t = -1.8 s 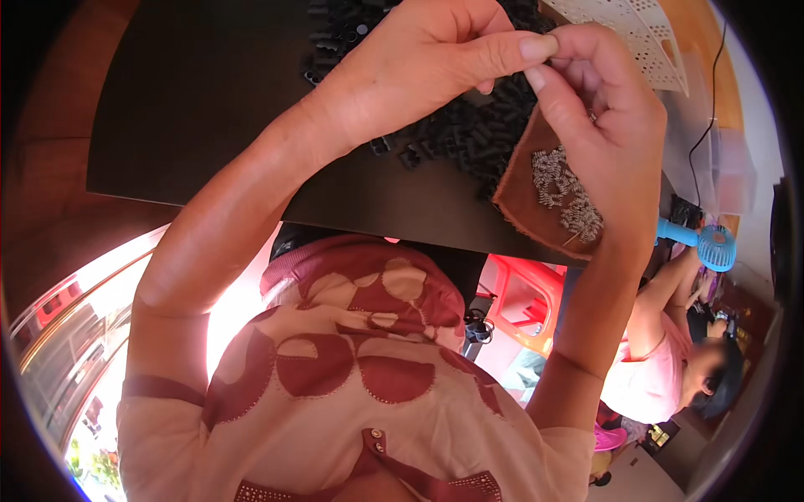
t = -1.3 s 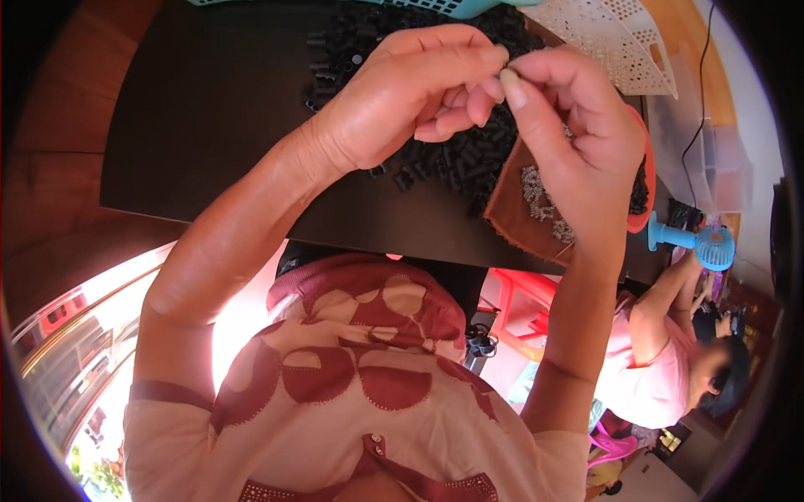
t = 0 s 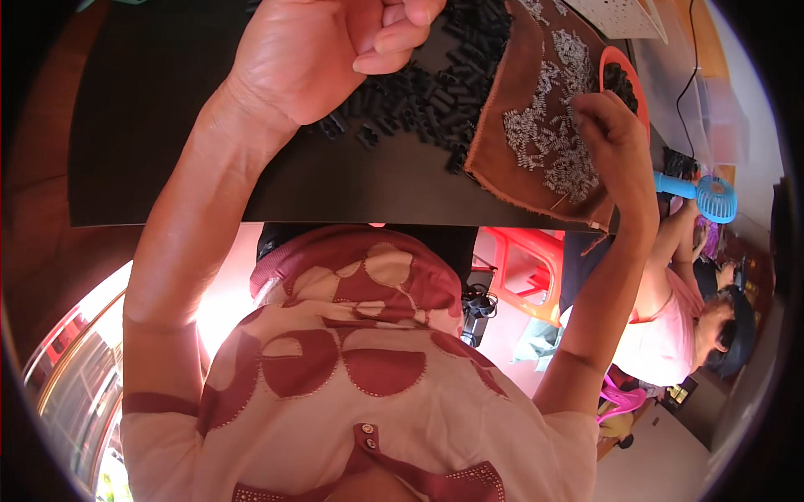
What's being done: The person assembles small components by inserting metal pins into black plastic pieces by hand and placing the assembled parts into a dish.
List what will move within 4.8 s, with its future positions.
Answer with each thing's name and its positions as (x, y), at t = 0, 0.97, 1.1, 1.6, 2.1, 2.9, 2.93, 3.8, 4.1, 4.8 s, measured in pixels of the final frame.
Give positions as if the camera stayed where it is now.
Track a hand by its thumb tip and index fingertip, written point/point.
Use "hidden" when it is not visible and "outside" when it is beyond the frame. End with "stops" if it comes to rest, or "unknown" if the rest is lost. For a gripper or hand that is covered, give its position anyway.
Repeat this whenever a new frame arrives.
small metal spring: hidden hidden hidden (538, 57) (486, 4) hidden hidden hidden hidden hidden
left hand: outside outside outside outside outside/(463, 23) outside/(442, 1) outside outside outside outside/(460, 17)
right hand: (584, 114)/(582, 105) (562, 108)/(559, 101) (558, 105)/(558, 99) (550, 59)/(545, 57) (506, 7)/outside outside outside (423, 48)/(429, 38) (431, 42)/(434, 31) (534, 31)/(529, 18)

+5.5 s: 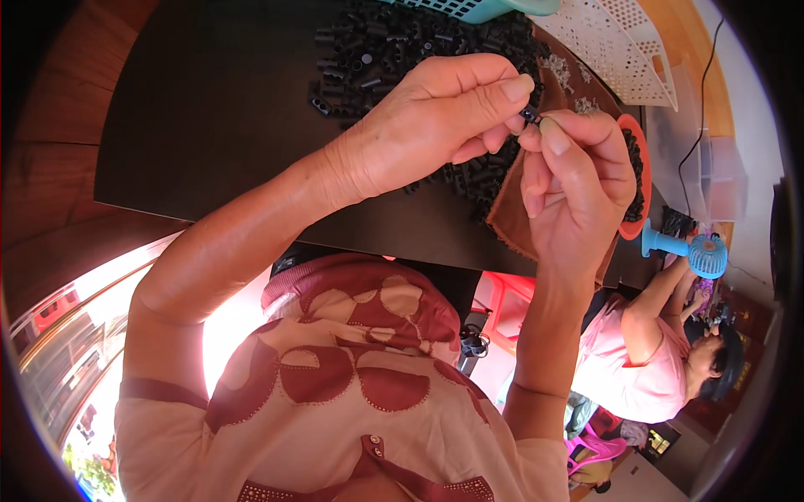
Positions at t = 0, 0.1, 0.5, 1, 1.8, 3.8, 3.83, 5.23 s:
black plastic barrel: (529, 113) (528, 114) (520, 119) (514, 121) (524, 161) hidden hidden hidden
black plastic plunger: (538, 120) (537, 121) hidden hidden (531, 179) hidden hidden hidden
left hand: (527, 81)/(525, 117) (525, 81)/(522, 117) (525, 83)/(521, 120) (524, 85)/(518, 115) (540, 122)/(519, 157) (474, 25)/(483, 116) (463, 14)/(478, 103) outside/(419, 17)
right hand: (555, 126)/(558, 118) (554, 126)/(556, 118) (542, 128)/(544, 118) (541, 131)/(539, 124) (506, 181)/(527, 171) (632, 167)/(642, 160) (631, 167)/(639, 159) (505, 83)/(497, 66)

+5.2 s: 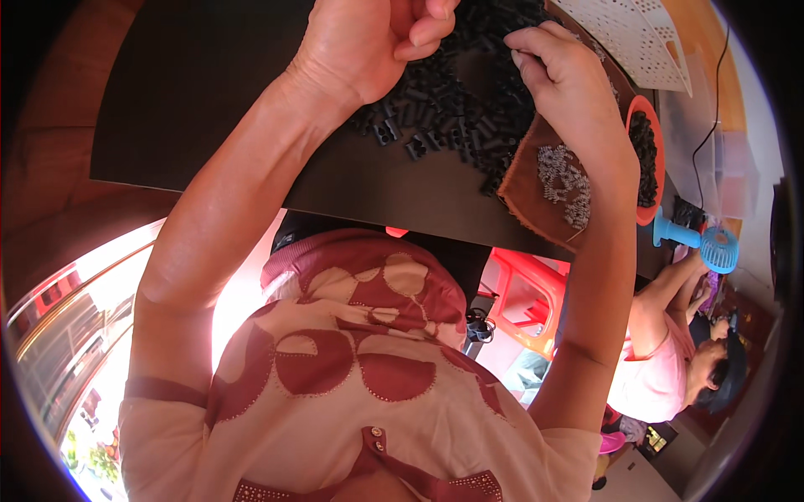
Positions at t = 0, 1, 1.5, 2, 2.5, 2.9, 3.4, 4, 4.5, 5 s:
black plastic barrel: hidden (516, 60) (540, 55) (531, 69) (511, 46) (514, 46) (534, 98) hidden hidden outside
left hand: outside outside (549, 26)/(517, 84) (539, 40)/(527, 82) (512, 9)/(504, 56) (489, 3)/(485, 49) (522, 53)/(511, 92) (516, 14)/(525, 66) outside outside
right hand: (517, 54)/(509, 36) (512, 69)/(521, 56) (526, 67)/(538, 44) (525, 80)/(533, 44) (599, 129)/(597, 120) (597, 132)/(598, 126) (560, 113)/(552, 117) (538, 55)/(533, 72) (527, 65)/(526, 52) (517, 59)/(518, 54)

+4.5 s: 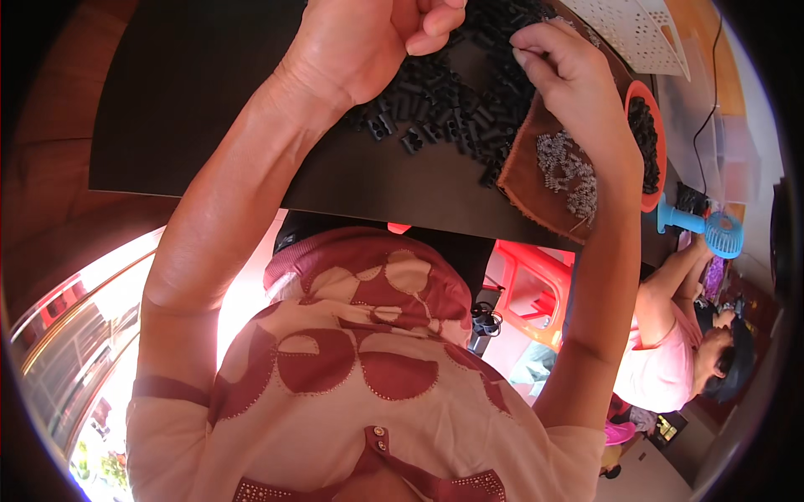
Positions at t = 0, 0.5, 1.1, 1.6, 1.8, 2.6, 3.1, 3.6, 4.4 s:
black plastic barrel: hidden outside (503, 30) (525, 62) (528, 68) (522, 82) (526, 98) hidden hidden
black plastic plunger: hidden hidden (557, 72) (543, 76) (540, 80) (537, 102) (535, 116) hidden hidden
left hand: outside outside outside/(493, 42) (520, 21)/(510, 75) (529, 22)/(509, 79) (535, 40)/(510, 94) (538, 49)/(516, 101) (544, 58)/(519, 105) (558, 67)/(511, 118)
right hand: (521, 53)/(519, 40) (510, 47)/(511, 42) (558, 85)/(566, 66) (546, 94)/(570, 83) (539, 96)/(556, 91) (522, 96)/(537, 98) (518, 118)/(543, 112) (527, 117)/(555, 89) (493, 117)/(540, 112)

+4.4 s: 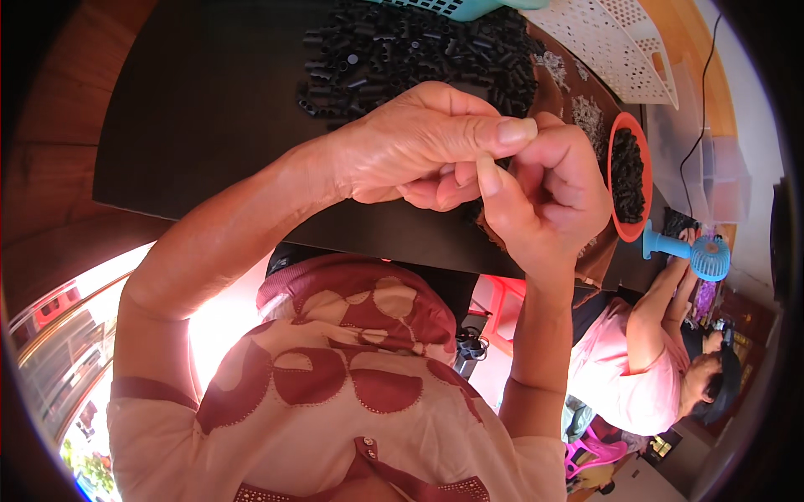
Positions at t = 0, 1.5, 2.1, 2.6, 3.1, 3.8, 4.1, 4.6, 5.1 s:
black plastic barrel: hidden hidden (511, 82) (513, 103) (507, 94) (499, 83) (495, 77) (489, 72) (489, 69)
left hand: (531, 119)/(486, 166) outside/(399, 28) outside/(411, 22) (509, 57)/(500, 134) (492, 36)/(495, 92) (484, 42)/(484, 71) (480, 41)/(485, 72) (464, 46)/(467, 74) (463, 35)/(464, 68)
right hand: (469, 165)/(513, 159) (493, 82)/(486, 68) (500, 109)/(507, 74) (505, 114)/(533, 71) (550, 105)/(571, 59) (580, 145)/(574, 130) (598, 141)/(592, 129) (585, 145)/(586, 137) (583, 141)/(582, 134)

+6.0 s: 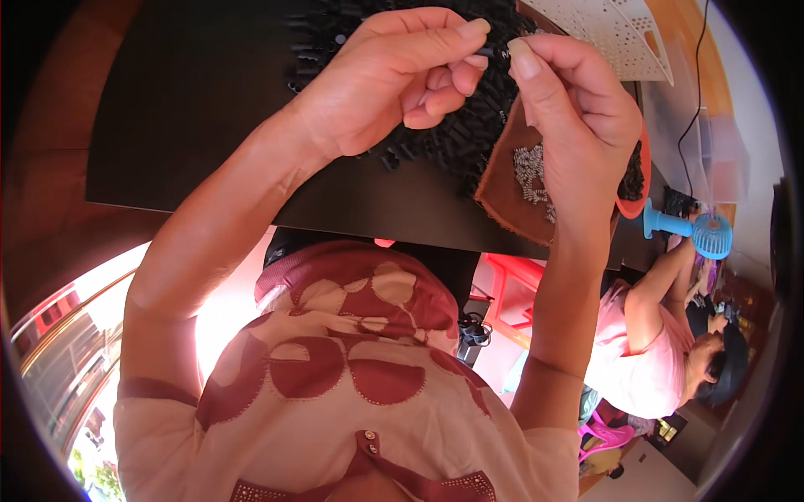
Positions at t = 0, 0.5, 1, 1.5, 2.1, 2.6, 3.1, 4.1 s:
black plastic barrel: (485, 51) (486, 39) (467, 7) hidden hidden hidden (450, 10) (493, 68)
left hand: (458, 12)/(462, 43) (466, 10)/(469, 44) outside/(460, 31) outside unknown
right hand: (523, 57)/(522, 38) (504, 50)/(507, 24) (524, 56)/(521, 35) (502, 56)/(494, 44) (486, 66)/(483, 56) (475, 89)/(476, 75) (471, 73)/(474, 66) (517, 79)/(521, 69)

